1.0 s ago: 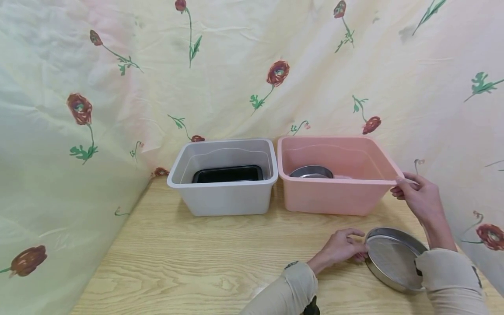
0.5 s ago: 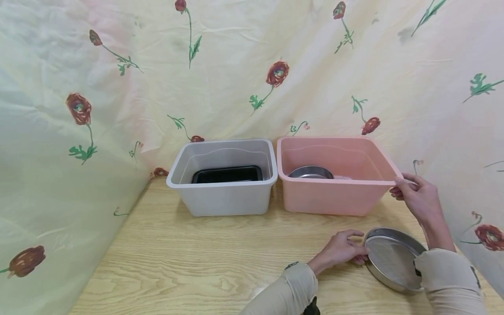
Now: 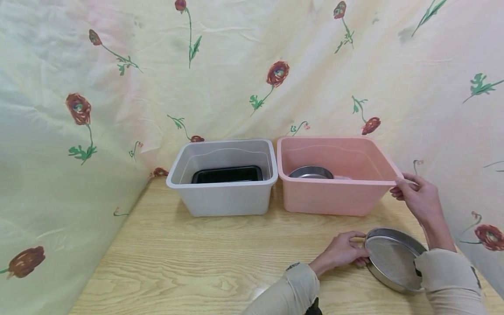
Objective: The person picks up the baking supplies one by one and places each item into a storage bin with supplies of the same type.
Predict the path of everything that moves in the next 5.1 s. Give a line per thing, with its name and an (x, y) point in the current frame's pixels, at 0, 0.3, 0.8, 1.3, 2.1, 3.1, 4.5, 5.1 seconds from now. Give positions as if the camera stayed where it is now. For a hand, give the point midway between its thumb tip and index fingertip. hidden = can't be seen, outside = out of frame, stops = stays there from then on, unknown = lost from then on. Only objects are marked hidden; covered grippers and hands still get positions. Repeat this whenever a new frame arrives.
round metal sieve: (397, 260) (397, 260) (397, 260) (397, 260) (395, 257) (384, 252) (373, 238) (372, 233)
left hand: (379, 246) (380, 247) (380, 247) (380, 247) (379, 242) (367, 236) (354, 223) (351, 219)

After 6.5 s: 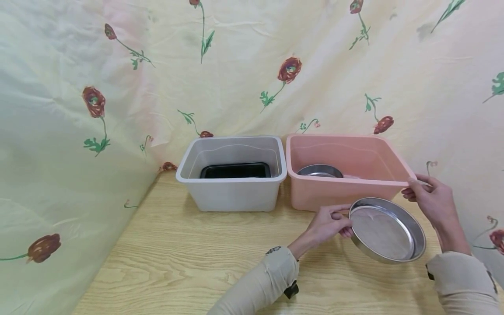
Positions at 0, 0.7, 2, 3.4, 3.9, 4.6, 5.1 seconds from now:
round metal sieve: (387, 230) (392, 229) (392, 221) (393, 205) (387, 197) (374, 184) (366, 178)
left hand: (363, 214) (366, 212) (364, 205) (365, 190) (360, 184) (348, 174) (343, 170)

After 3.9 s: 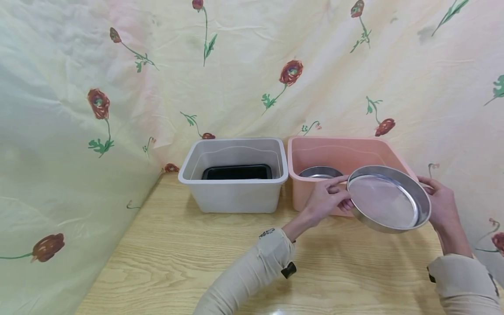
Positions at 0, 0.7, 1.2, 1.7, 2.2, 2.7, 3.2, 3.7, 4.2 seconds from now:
round metal sieve: (388, 199) (375, 186) (367, 179) (357, 173) (351, 167) (346, 164) (344, 159) (341, 156) (339, 154)
left hand: (361, 185) (350, 176) (344, 171) (337, 165) (331, 162) (328, 160) (327, 156) (326, 153) (325, 150)

